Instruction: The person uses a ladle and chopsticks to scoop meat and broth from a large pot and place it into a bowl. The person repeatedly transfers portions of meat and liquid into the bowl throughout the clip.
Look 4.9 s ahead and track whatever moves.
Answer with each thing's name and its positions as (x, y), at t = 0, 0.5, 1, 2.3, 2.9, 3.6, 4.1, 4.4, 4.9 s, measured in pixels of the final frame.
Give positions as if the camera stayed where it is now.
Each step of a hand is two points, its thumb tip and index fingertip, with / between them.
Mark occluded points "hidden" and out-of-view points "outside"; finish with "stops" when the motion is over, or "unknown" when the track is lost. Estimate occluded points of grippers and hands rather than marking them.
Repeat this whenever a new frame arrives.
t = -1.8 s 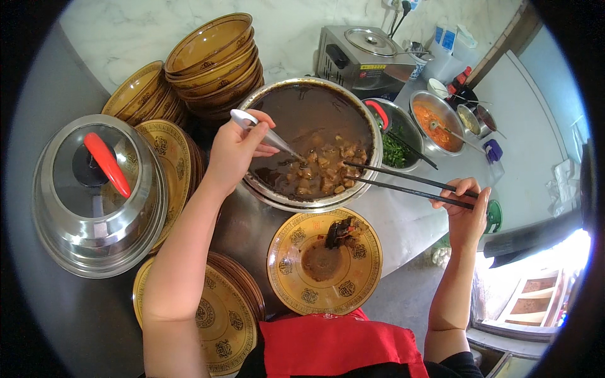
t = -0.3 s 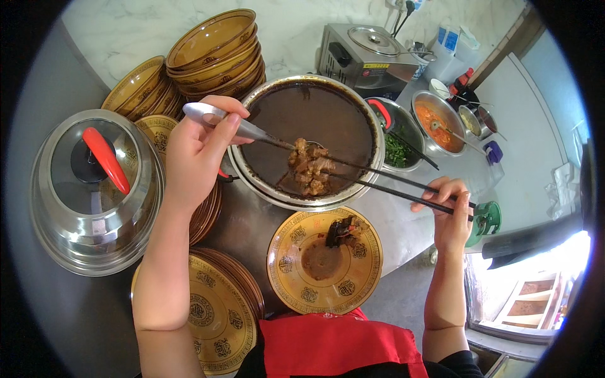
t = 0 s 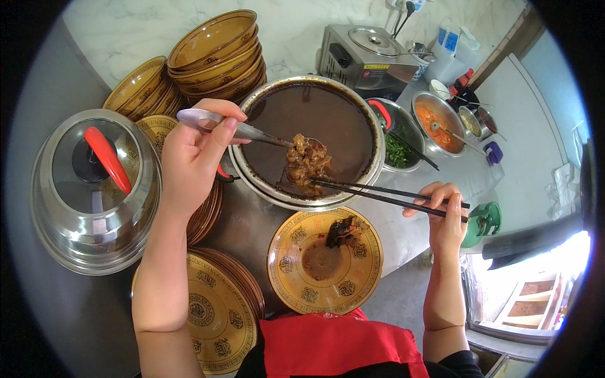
steel ladle: (259, 136) (259, 140) (261, 139) (282, 112) (297, 99) (304, 142) (279, 141) (280, 139) (271, 137)
long black chopsticks: (391, 197) (397, 191) (398, 184) (412, 236) (421, 233) (426, 234) (419, 204) (388, 201) (380, 195)
left hand: (231, 121)/(239, 114) (237, 132)/(244, 125) (234, 135)/(243, 128) (266, 127)/(274, 121) (305, 118)/(308, 114) (305, 134)/(309, 136) (254, 117)/(263, 117) (258, 113)/(265, 112) (257, 113)/(264, 112)
right hand: (462, 193)/(433, 204) (462, 193)/(435, 202) (465, 190)/(440, 197) (449, 232)/(434, 241) (469, 230)/(450, 238) (491, 231)/(462, 239) (502, 213)/(465, 216) (472, 215)/(424, 215) (428, 195)/(407, 205)

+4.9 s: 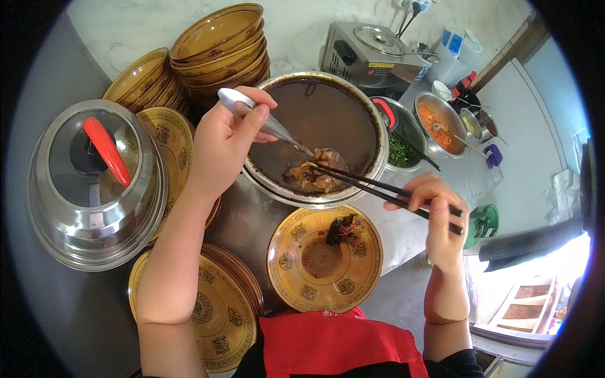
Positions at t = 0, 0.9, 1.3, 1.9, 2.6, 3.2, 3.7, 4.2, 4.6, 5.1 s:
steel ladle: (279, 130) (274, 127) (274, 127) (271, 126) (278, 130) (282, 131) (281, 131) (304, 131) (311, 132) (315, 107)
long black chopsticks: (388, 193) (384, 208) (379, 206) (400, 181) (426, 231) (421, 239) (413, 247) (420, 201) (407, 193) (414, 188)
left hand: (265, 105)/(272, 104) (266, 93)/(271, 92) (263, 94)/(268, 91) (263, 94)/(269, 93) (256, 94)/(264, 92) (259, 94)/(267, 93) (258, 93)/(268, 94) (279, 116)/(287, 112) (292, 130)/(300, 125) (308, 130)/(316, 123)
right hand: (436, 195)/(414, 204) (460, 234)/(412, 226) (433, 221)/(409, 224) (470, 181)/(444, 195) (482, 215)/(464, 230) (461, 228)/(450, 242) (454, 237)/(441, 249) (491, 218)/(468, 223) (468, 203)/(440, 205) (478, 199)/(448, 200)

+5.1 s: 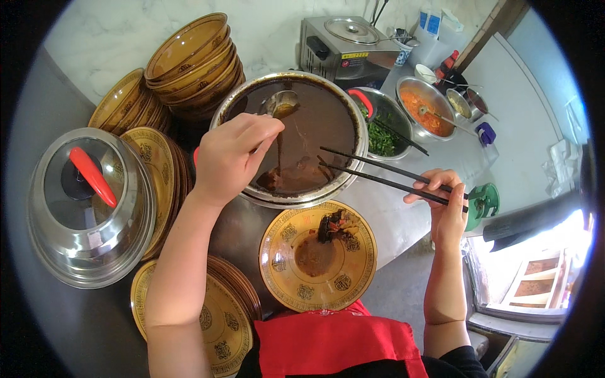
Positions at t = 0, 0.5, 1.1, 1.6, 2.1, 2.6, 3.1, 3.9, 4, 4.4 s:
steel ladle: (275, 110) (273, 102) (283, 118) (277, 132) (266, 135) (254, 139) (241, 126) (279, 102) (279, 103) (285, 153)
long black chopsticks: (393, 177) (397, 176) (419, 174) (422, 175) (408, 178) (380, 188) (365, 193) (298, 176) (303, 171) (324, 155)
left hand: (273, 133)/(277, 125) (284, 121)/(291, 114) (295, 118)/(298, 115) (265, 123)/(272, 120) unknown
right hand: (465, 181)/(432, 186) (473, 182)/(439, 187) (488, 184)/(461, 189) (494, 186)/(467, 190) (484, 182)/(452, 188) (450, 186)/(417, 193) (431, 190)/(394, 200) (305, 183)/(306, 178) (309, 179)/(310, 174) (331, 160)/(331, 154)

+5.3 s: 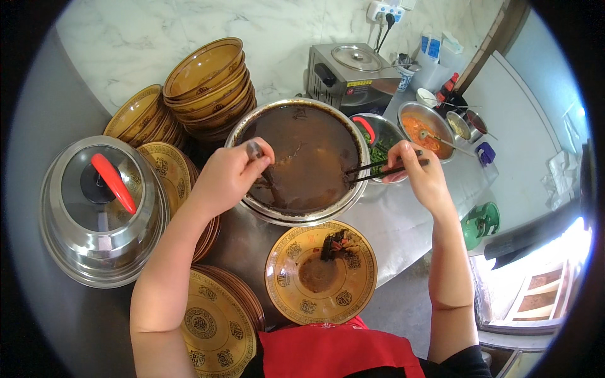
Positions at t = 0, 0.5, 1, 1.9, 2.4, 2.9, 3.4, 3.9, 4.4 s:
steel ladle: (260, 163) (255, 163) (257, 159) (251, 154) (255, 156) (258, 154) (257, 152) (270, 153) (266, 135)
long black chopsticks: (386, 169) (378, 170) (383, 165) (394, 175) (383, 184) (380, 188) (388, 178) (382, 176) (381, 175)
left hand: (267, 159)/(266, 161) (243, 141)/(247, 145) (232, 133)/(238, 134) (221, 129)/(229, 130) (228, 137)/(235, 134) (238, 142)/(245, 138) (238, 142)/(246, 139) (259, 163)/(263, 157) (265, 158)/(278, 151)
right hand: (404, 140)/(393, 164) (411, 134)/(394, 161) (430, 137)/(408, 155) (464, 154)/(435, 169) (447, 170)/(421, 184) (436, 172)/(419, 190) (442, 170)/(423, 181) (437, 171)/(413, 179) (441, 171)/(415, 180)

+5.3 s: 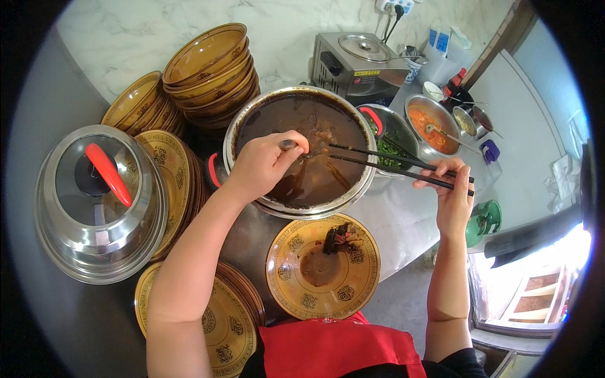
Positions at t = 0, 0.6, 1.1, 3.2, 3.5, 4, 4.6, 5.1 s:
steel ladle: (293, 147) (264, 147) (259, 142) (253, 143) (253, 143) (254, 144) (253, 145) (257, 149)
long black chopsticks: (401, 166) (405, 176) (376, 195) (381, 174) (378, 179) (382, 180) (389, 170) (401, 186)
left hand: (300, 148)/(302, 148) (246, 121)/(251, 124) (236, 111)/(243, 113) (234, 115)/(240, 111) (231, 114)/(238, 110) (229, 113)/(236, 110) (228, 117)/(235, 114) (224, 119)/(232, 115)
right hand: (470, 164)/(441, 172) (479, 168)/(447, 177) (444, 191)/(408, 201) (452, 170)/(429, 182) (462, 176)/(423, 187) (455, 173)/(425, 187) (457, 160)/(435, 174) (479, 179)/(460, 194)

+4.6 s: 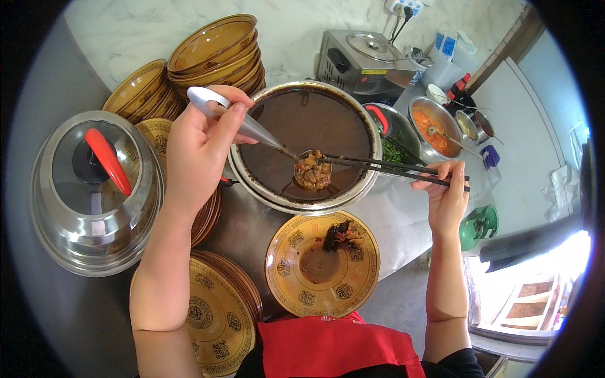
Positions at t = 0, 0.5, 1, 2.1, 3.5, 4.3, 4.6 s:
steel ladle: (264, 136) (267, 141) (283, 145) (291, 162) (278, 119) (307, 129) (304, 138)
long black chopsticks: (395, 169) (405, 185) (408, 235) (407, 193) (396, 226) (411, 226) (416, 225)
left hand: (240, 105)/(247, 103) (235, 108)/(243, 104) (248, 123)/(257, 117) (269, 169)/(273, 164) (269, 129)/(273, 120) (317, 129)/(318, 128) (312, 137)/(314, 139)
right hand: (463, 163)/(441, 176) (482, 183)/(463, 196) (459, 224)/(437, 235) (485, 202)/(445, 205) (432, 216)/(414, 227) (475, 219)/(442, 230) (494, 219)/(460, 231)

